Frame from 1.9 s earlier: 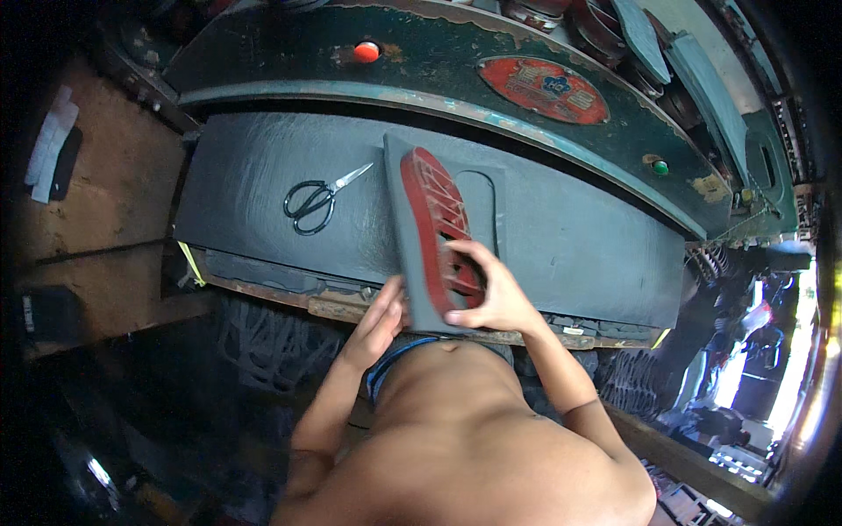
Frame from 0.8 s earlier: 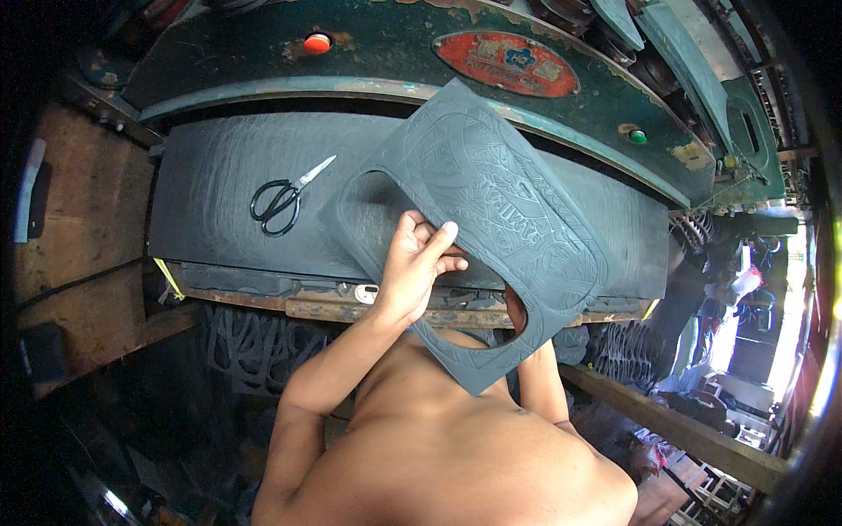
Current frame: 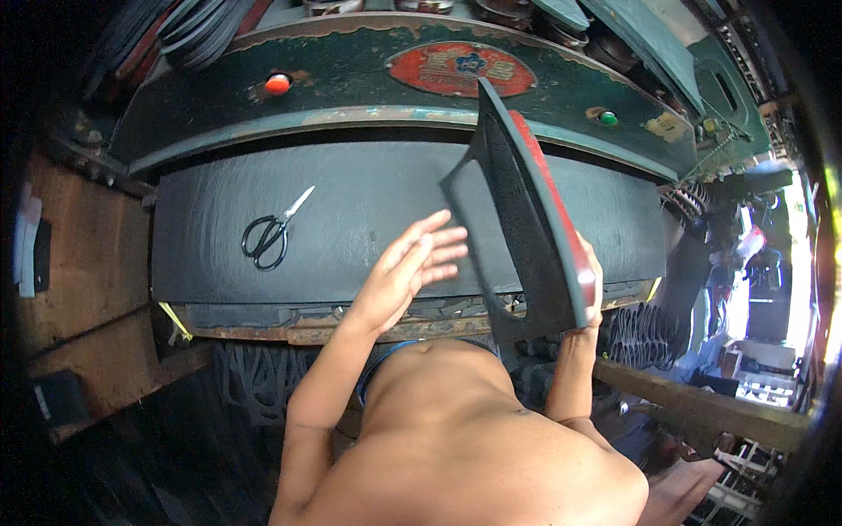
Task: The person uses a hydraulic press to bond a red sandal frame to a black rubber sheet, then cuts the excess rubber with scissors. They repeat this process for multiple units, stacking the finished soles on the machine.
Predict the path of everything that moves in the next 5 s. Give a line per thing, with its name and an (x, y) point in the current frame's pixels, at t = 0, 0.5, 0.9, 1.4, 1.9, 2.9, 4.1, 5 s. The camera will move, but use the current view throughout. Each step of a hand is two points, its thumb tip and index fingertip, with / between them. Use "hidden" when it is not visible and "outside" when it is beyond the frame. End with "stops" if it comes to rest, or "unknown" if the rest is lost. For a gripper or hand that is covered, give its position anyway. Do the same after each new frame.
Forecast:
red sole-shaped cutting die: (553, 210) (473, 245) (533, 222) (595, 161) stops
dark rubber sheet with sole cutouts: (516, 224) (491, 251) (547, 230) (605, 166) stops
left hand: (427, 234)/(443, 214) (442, 287)/(421, 260) (449, 275)/(449, 251) (295, 162)/(306, 154) (187, 118)/(165, 131) (218, 118)/(190, 100) (282, 57)/(264, 30) (268, 21)/(252, 15)
right hand: (571, 278)/(555, 230) (464, 326)/(459, 269) (521, 291)/(521, 242) (581, 220)/(591, 186) (619, 101)/(648, 89) (626, 109)/(645, 92) (501, 56)/(507, 42) (397, 28)/outside

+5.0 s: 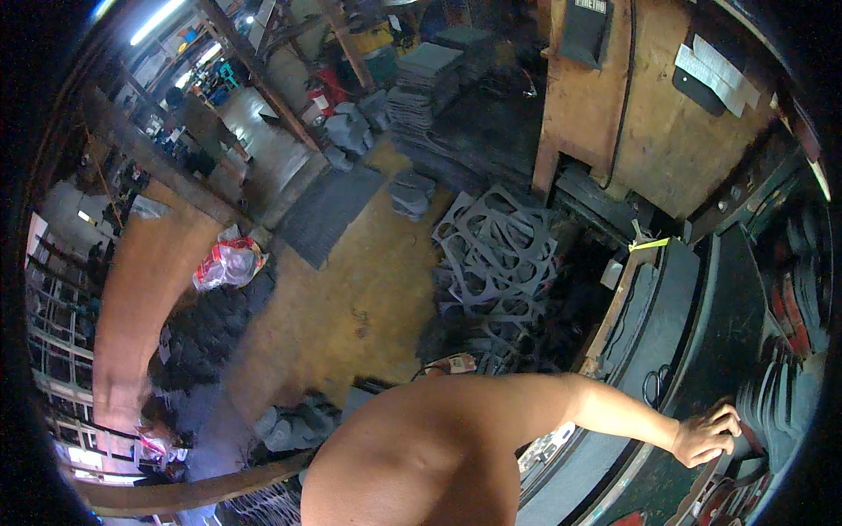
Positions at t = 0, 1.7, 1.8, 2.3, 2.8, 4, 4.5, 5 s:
dark rubber sheet with sole cutouts: outside outside outside outside outside outside (485, 516) (521, 489)
left hand: (713, 456)/(722, 452) (563, 439)/(566, 442) (562, 440)/(564, 442) (563, 442)/(564, 443) (575, 442)/(577, 442) (461, 487)/(484, 490) (478, 494)/(482, 494) (564, 423)/(579, 411)
right hand: (652, 511)/(664, 523) (460, 524)/outside (463, 510)/outside (473, 510)/outside (484, 511)/outside (446, 519)/outside (443, 511)/outside outside

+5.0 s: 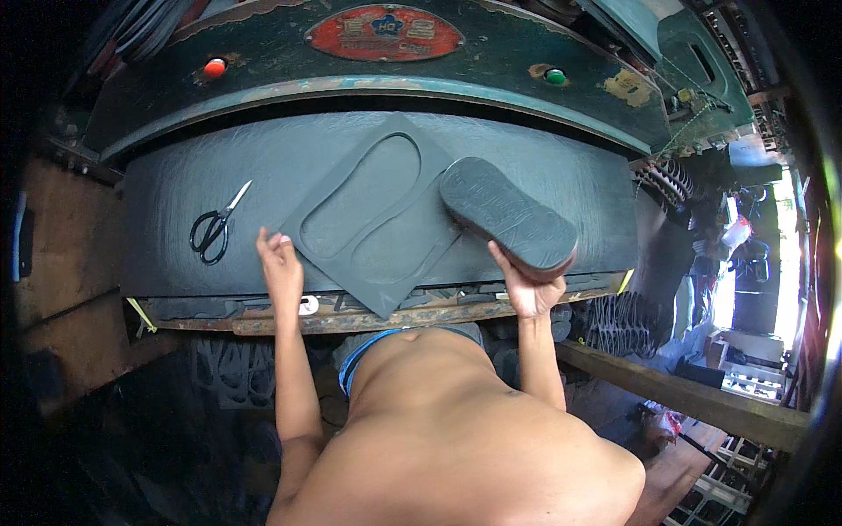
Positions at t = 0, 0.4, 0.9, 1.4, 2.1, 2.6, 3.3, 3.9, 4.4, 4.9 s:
red sole-shaped cutting die: (513, 231) (493, 245) (499, 241) (578, 225) (558, 225) stops
dark rubber sole with slots: (508, 214) (485, 223) (427, 241) (425, 200) (425, 200) (428, 204) (441, 221) (454, 236) (394, 206) hidden
gray textured rubber sole: outside outside outside outside outside (413, 196) (459, 217) (469, 229) (435, 191) (294, 239)
stack of gray rubber soles: (155, 26) (155, 26) (155, 26) (155, 26) (155, 26) (155, 26) outside outside (145, 94) (251, 263)
left hand: (284, 237)/(269, 228) (435, 278)/(438, 241) (395, 268)/(388, 238) (370, 270)/(364, 264) outside (392, 261)/(372, 248) outside/(134, 8) (133, 17)/(138, 36) (157, 188)/(174, 162) (318, 309)/(265, 294)
right hand: (566, 258)/(539, 219) (521, 265)/(496, 223) (481, 284)/(489, 265) (553, 237)/(566, 229) (494, 229)/(504, 206) (416, 223)/(436, 205) (464, 239)/(463, 228) (473, 252)/(472, 239) (438, 230)/(432, 209) (324, 255)/(333, 212)

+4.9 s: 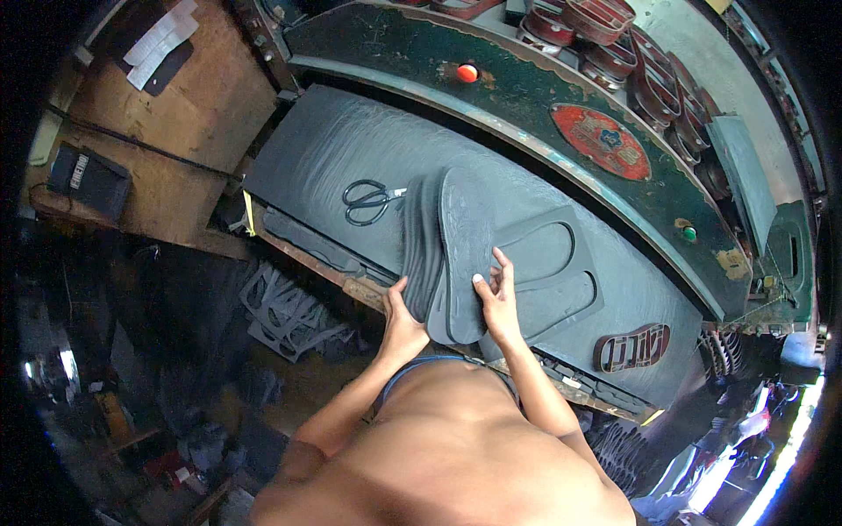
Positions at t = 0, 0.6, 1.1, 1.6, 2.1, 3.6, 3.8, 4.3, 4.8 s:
dark rubber sheet with sole cutouts: (539, 279) (539, 279) (539, 279) (539, 279) (539, 279) (539, 279) (539, 279) (535, 289) (259, 295)
gray textured rubber sole: (463, 252) (451, 218) (443, 222) (441, 201) (463, 180) hidden hidden hidden hidden
stack of gray rubber soles: (426, 250) (421, 222) (402, 215) (406, 198) (415, 184) outside outside outside outside
left hand: (442, 317)/(400, 278) (398, 228)/(392, 223) (385, 234)/(369, 215) (402, 220)/(385, 193) (410, 228)/(394, 203) outside (369, 27)/(391, 29) (499, 261)/(494, 236) (226, 342)/(218, 342)
right hand: (476, 278)/(498, 250) (442, 235)/(460, 219) (442, 243)/(447, 219) (411, 236)/(454, 192) (410, 240)/(457, 190) outside outside (516, 54)/(527, 43) (682, 275)/(677, 264)

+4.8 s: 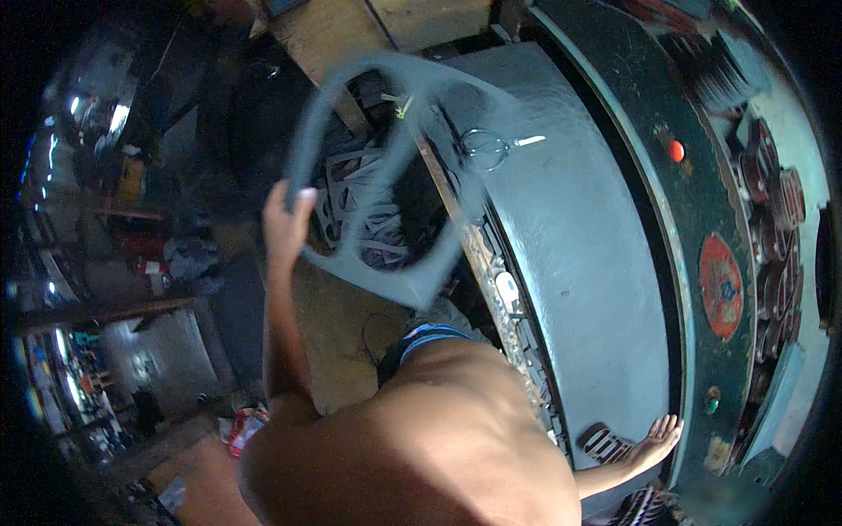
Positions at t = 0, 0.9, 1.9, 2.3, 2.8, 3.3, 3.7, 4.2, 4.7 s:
red sole-shaped cutting die: (605, 444) (605, 444) (605, 444) (605, 444) (605, 444) (605, 444) (607, 444) (619, 437) (622, 388)
uncut gray rubber sheet: (776, 401) (775, 391) (779, 393) (716, 448) (587, 344) (584, 282) (592, 317) (590, 349) (577, 324)
left hand: (316, 193)/(304, 187) (471, 180)/(477, 167) (544, 206)/(559, 205) (578, 262)/(589, 263) (531, 288)/(529, 286) (557, 241)/(567, 220) (566, 294)/(574, 270) (580, 328)/(590, 305) (578, 325)/(591, 305)
right hand: (682, 430)/(684, 419) (755, 430)/(740, 452) (761, 439)/(756, 449) (672, 445)/(678, 432) (554, 404)/(555, 414) (562, 383)/(570, 381) (579, 435)/(597, 441) (579, 441)/(602, 436) (573, 408)/(600, 391)

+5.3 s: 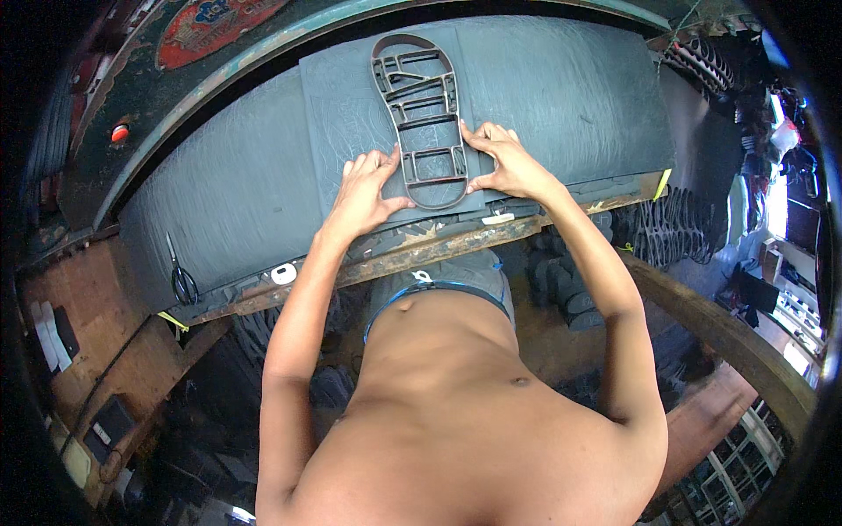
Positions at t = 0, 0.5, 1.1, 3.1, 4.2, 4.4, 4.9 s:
red sole-shaped cutting die: (421, 121) (420, 125) (421, 123) (429, 160) stops
left hand: (409, 208)/(399, 150) (406, 212)/(397, 152) (408, 212)/(401, 153) (107, 219)/(85, 220) (114, 224)/(93, 221) (118, 216)/(97, 220) (110, 245)/(91, 233)
right hand: (472, 195)/(458, 125) (471, 199)/(456, 131) (475, 199)/(458, 131) (497, 8)/outside (495, 17)/outside (481, 27)/(583, 1) (469, 11)/outside

